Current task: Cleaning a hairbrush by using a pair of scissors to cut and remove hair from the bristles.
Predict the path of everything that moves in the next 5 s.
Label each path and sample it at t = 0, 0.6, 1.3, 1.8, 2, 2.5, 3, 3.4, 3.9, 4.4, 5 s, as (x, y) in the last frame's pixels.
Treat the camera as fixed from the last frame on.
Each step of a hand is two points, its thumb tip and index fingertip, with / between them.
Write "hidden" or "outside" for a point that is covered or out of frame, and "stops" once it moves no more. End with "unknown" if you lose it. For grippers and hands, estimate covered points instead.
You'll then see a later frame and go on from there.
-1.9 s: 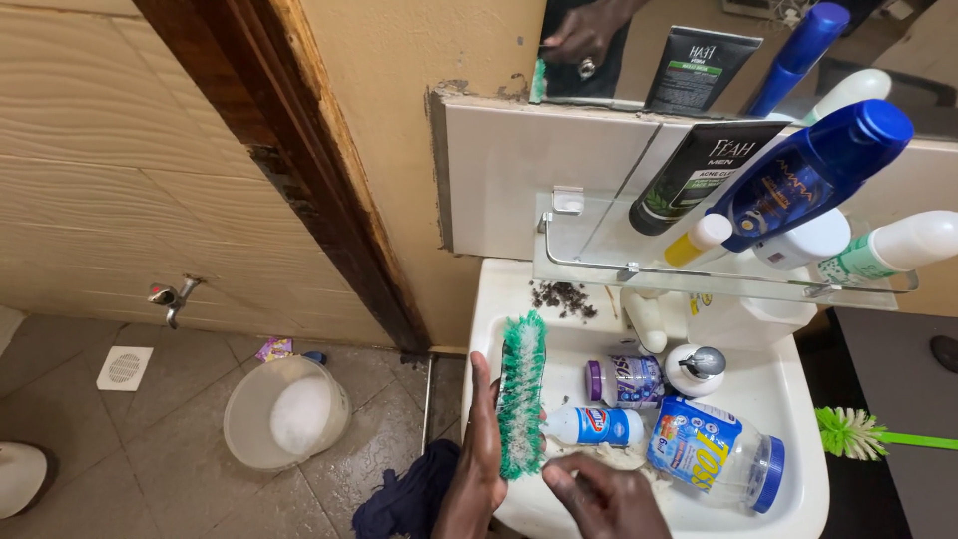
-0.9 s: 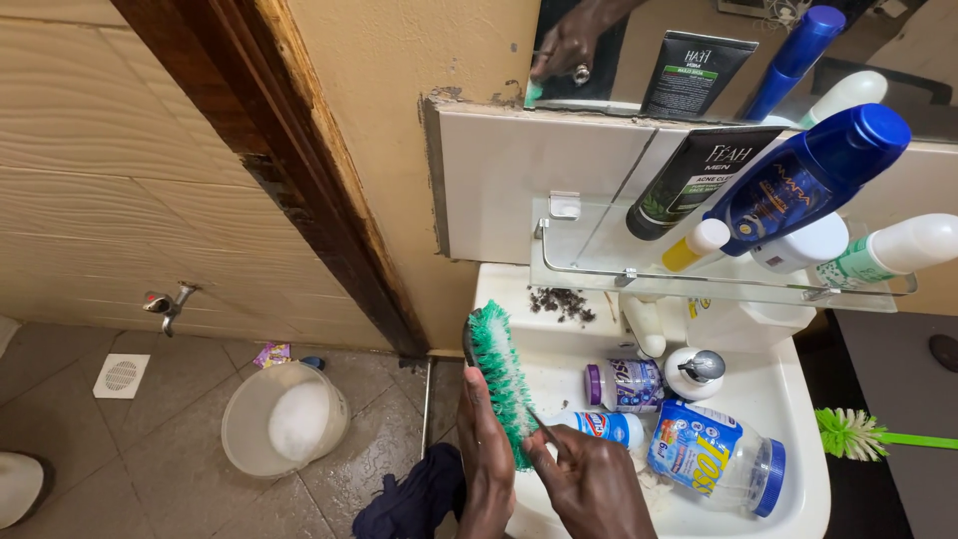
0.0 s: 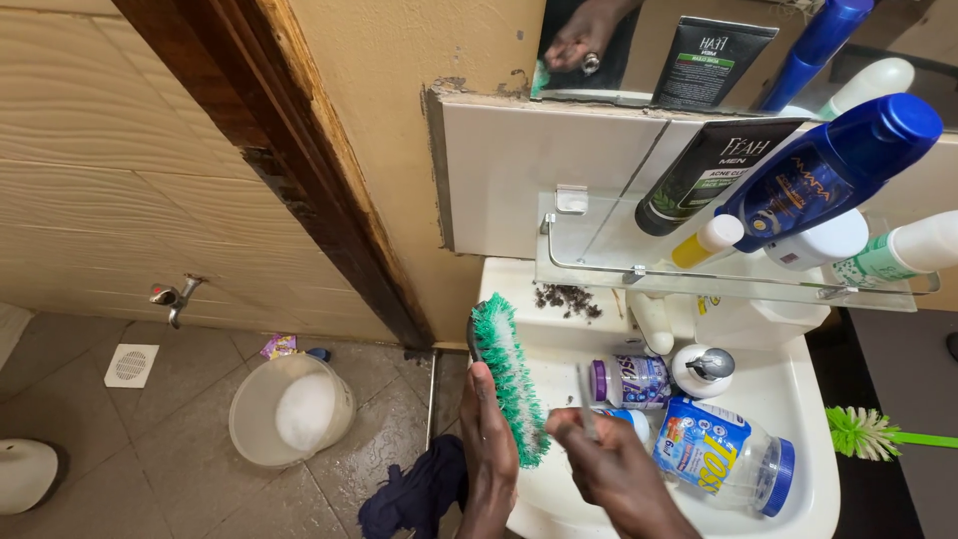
green and white bristle brush: (506, 380) (516, 380) (512, 380) (524, 386) (516, 390) (503, 394) (501, 388) (497, 382) (532, 394) (550, 428) (505, 408)
small scissors: (588, 422) (557, 420) (577, 398) (587, 395) (606, 375) (602, 344) (597, 317) (594, 298) (557, 406) stops
left hand: (473, 365)/(493, 345) (504, 368)/(520, 375) (482, 367)/(515, 364) (500, 374)/(525, 375) (476, 373)/(505, 348) (465, 374)/(496, 357) (464, 370)/(487, 354) (463, 367)/(496, 360) (488, 362)/(547, 379) (478, 369)/(554, 392) (488, 386)/(499, 374)
right hand: (558, 424)/(546, 434) (546, 431)/(549, 415) (547, 420)/(552, 408) (554, 405)/(548, 420) (575, 380)/(569, 392) (569, 283)/(580, 276) (578, 283)/(590, 275) (577, 299)/(577, 309) (557, 409)/(562, 417) (561, 463)/(558, 377) (559, 418)/(560, 411)

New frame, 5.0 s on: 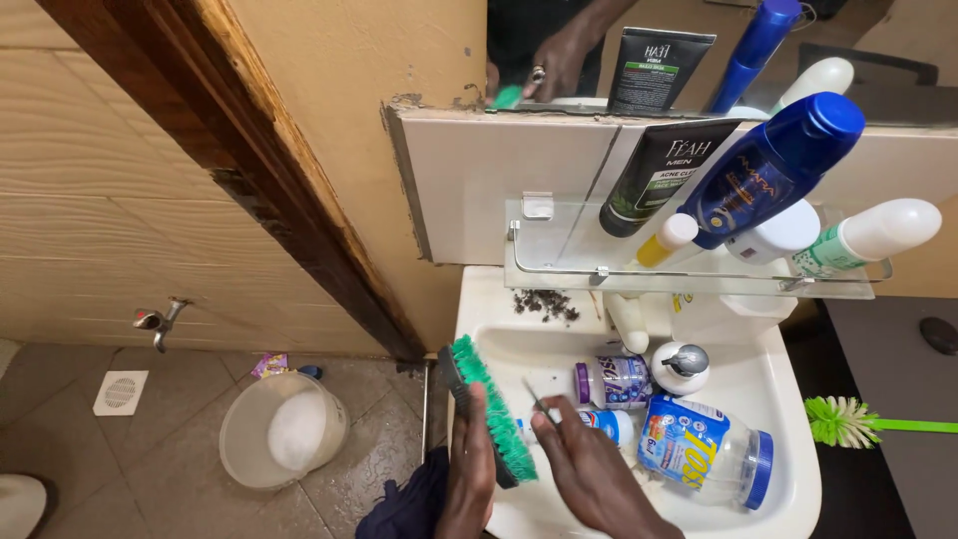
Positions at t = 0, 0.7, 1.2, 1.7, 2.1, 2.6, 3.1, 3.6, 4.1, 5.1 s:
green and white bristle brush: (488, 410) (487, 413) (506, 418) (518, 419) (508, 417) (496, 428) (513, 428) (513, 424) (508, 414) (508, 423)
small scissors: (542, 404) (538, 423) (531, 435) (531, 432) (531, 431) (541, 424) (537, 425) (532, 427) (559, 425) (533, 424)
left hand: (469, 389)/(482, 378) (468, 398)/(481, 396) (497, 403)/(501, 405) (509, 401)/(506, 392) (478, 394)/(508, 402) (453, 394)/(504, 401) (478, 388)/(527, 394) (479, 380)/(520, 388) (474, 378)/(510, 373) (478, 397)/(497, 391)
right hand: (537, 416)/(539, 411) (548, 433)/(549, 440) (535, 440)/(552, 465) (547, 422)/(556, 436) (538, 437)/(554, 469) (558, 420)/(559, 421) (538, 417)/(547, 426) (565, 458)/(534, 424) (575, 436)/(570, 420) (567, 445)/(538, 419)

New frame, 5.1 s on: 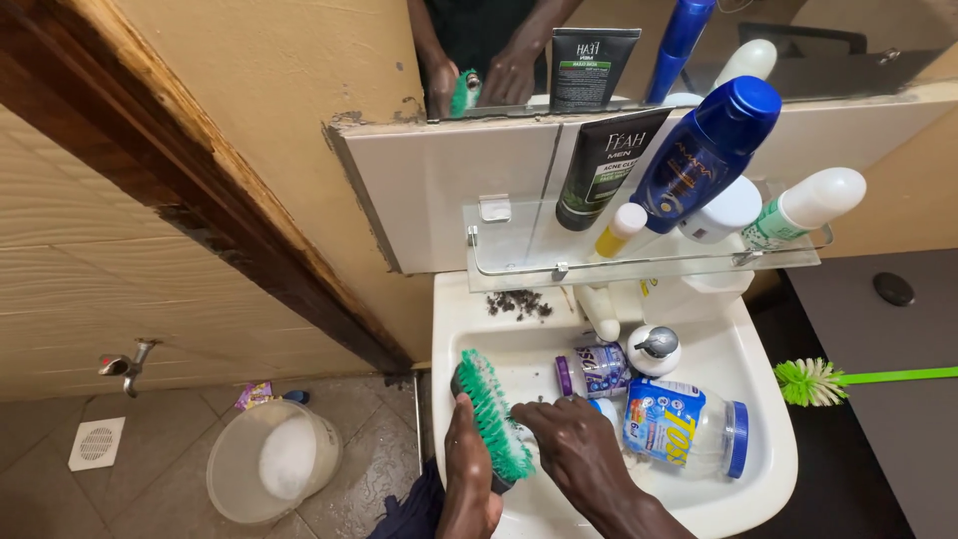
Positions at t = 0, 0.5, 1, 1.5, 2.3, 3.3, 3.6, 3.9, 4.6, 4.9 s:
green and white bristle brush: (491, 419) (490, 420) (509, 431) (488, 424) (456, 416) (474, 412) (474, 409) (478, 414) (497, 412) (488, 409)
small scissors: (513, 418) (516, 410) (519, 401) (519, 444) (531, 386) (504, 392) (510, 422) (493, 397) (506, 374) (513, 389)
left hand: (458, 398)/(477, 389) (459, 400)/(493, 389) (485, 414)/(521, 415) (458, 408)/(490, 404) (433, 399)/(428, 398) (456, 398)/(456, 394) (446, 403)/(454, 386) (452, 407)/(485, 402) (471, 405)/(505, 398) (461, 400)/(497, 391)
right hand: (548, 434)/(518, 412) (546, 420)/(529, 404) (546, 414)/(525, 394) (542, 459)/(525, 438) (554, 407)/(533, 385) (523, 414)/(501, 389) (527, 432)/(513, 418) (522, 414)/(496, 395) (527, 391)/(511, 373) (540, 405)/(517, 385)

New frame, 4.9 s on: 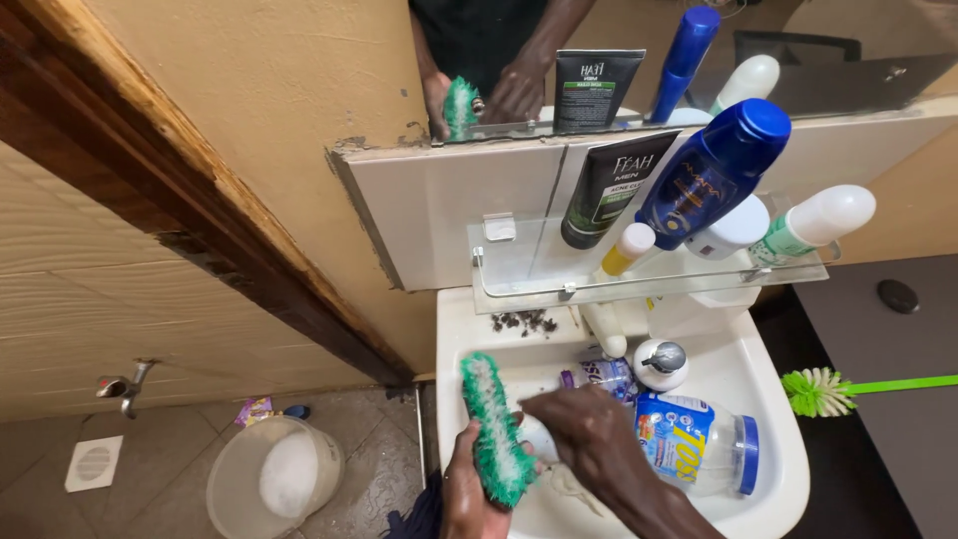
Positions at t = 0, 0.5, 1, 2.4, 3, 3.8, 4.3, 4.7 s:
green and white bristle brush: (495, 428) (499, 436) (500, 437) (512, 447) (507, 448) (501, 445) (511, 449) (508, 450)
small scissors: (521, 410) (503, 394) (504, 379) (526, 374) (513, 386) (520, 393) (513, 388) (531, 413)
left hand: (468, 420)/(504, 409) (480, 426)/(511, 421) (479, 426)/(505, 416) (489, 432)/(496, 412) (489, 436)/(484, 409) (491, 435)/(476, 406) (497, 436)/(487, 411) (494, 437)/(485, 408)
right hand: (549, 426)/(526, 406) (522, 406)/(509, 391) (523, 386)/(510, 376) (541, 389)/(533, 374) (518, 397)/(518, 395) (518, 400)/(518, 390) (528, 406)/(515, 388) (529, 424)/(521, 404)

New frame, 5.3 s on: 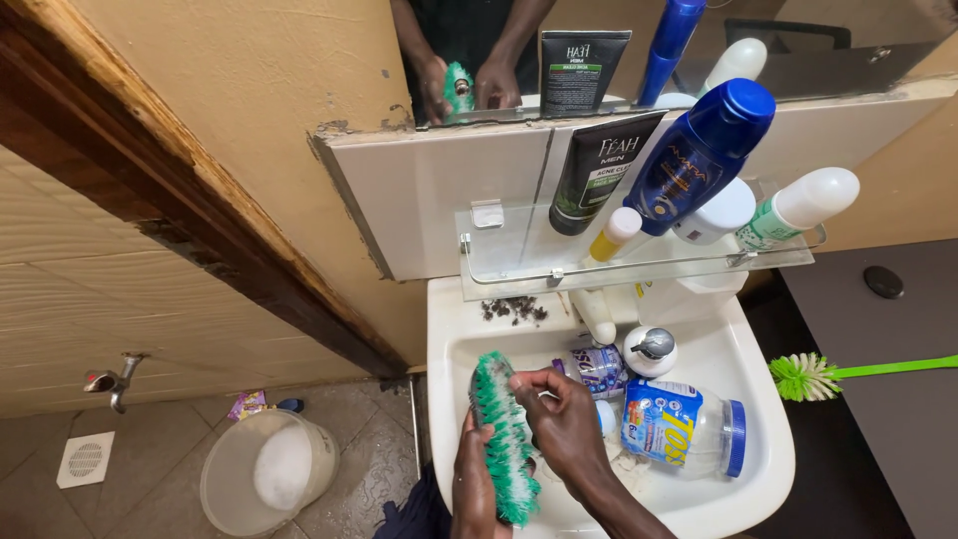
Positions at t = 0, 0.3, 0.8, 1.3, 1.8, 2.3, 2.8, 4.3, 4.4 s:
small scissors: (527, 382) (533, 398) (520, 378) (536, 381) (536, 382) (537, 394) (536, 397) (517, 392) (506, 388)
left hand: (488, 429)/(495, 393) (490, 435)/(487, 397) (492, 429)/(497, 388) (488, 431)/(491, 387) (488, 434)/(498, 394) (491, 421)/(499, 385) (482, 427)/(479, 380) (488, 398)/(500, 412) (487, 401)/(497, 410)
right hand: (513, 385)/(513, 389) (527, 402)/(518, 405) (517, 380)/(516, 391) (516, 384)/(526, 401) (526, 391)/(523, 392) (518, 395)/(518, 406) (518, 405)/(518, 393) (507, 398)/(510, 386) (507, 399)/(507, 381)

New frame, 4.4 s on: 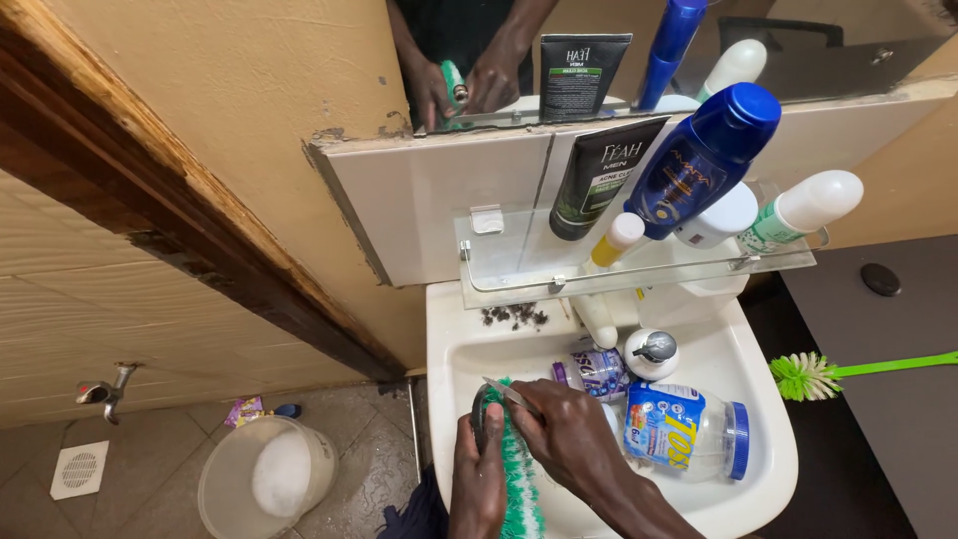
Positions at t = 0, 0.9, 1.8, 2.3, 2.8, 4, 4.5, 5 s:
small scissors: (513, 397) (540, 394) (532, 403) (576, 392) (583, 366) (522, 397) (565, 387) (543, 384)
left hand: (493, 409)/(503, 417) (501, 414)/(503, 420) (492, 411)/(501, 419) (515, 420)/(511, 409) (509, 420)/(493, 397) (485, 422)/(503, 405) (477, 422)/(511, 413) (490, 416)/(520, 401)
right hand: (514, 408)/(514, 390) (526, 404)/(545, 419) (517, 413)/(532, 417) (542, 402)/(537, 411) (560, 381)/(560, 400) (510, 412)/(512, 397) (534, 398)/(526, 394) (520, 411)/(519, 405)

